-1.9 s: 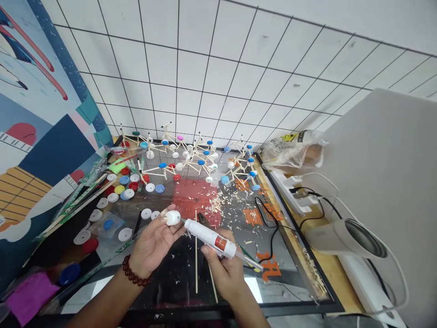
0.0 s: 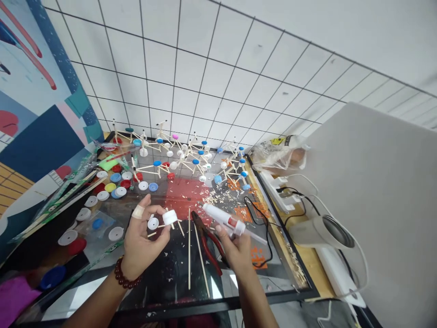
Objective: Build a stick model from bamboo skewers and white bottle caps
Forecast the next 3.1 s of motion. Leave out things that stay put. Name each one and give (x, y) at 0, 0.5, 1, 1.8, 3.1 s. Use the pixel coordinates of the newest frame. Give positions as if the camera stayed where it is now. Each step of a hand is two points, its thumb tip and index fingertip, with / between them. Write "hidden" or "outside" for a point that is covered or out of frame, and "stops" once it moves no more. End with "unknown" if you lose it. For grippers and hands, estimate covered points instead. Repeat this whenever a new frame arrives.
white hot glue gun: (225, 220) (242, 202) (248, 222) stops
white bottle cap piece with short sticks: (170, 218) (171, 214) (171, 223) (181, 227) (151, 237)
left hand: (171, 228)/(149, 197) (173, 225)/(154, 194) (166, 231)/(172, 215) (175, 233)/(180, 221) (112, 228)/(105, 206)
right hand: (218, 225)/(220, 217) (236, 207)/(238, 205) (229, 243)/(231, 237) (186, 238)/(183, 228) (195, 231)/(191, 227)

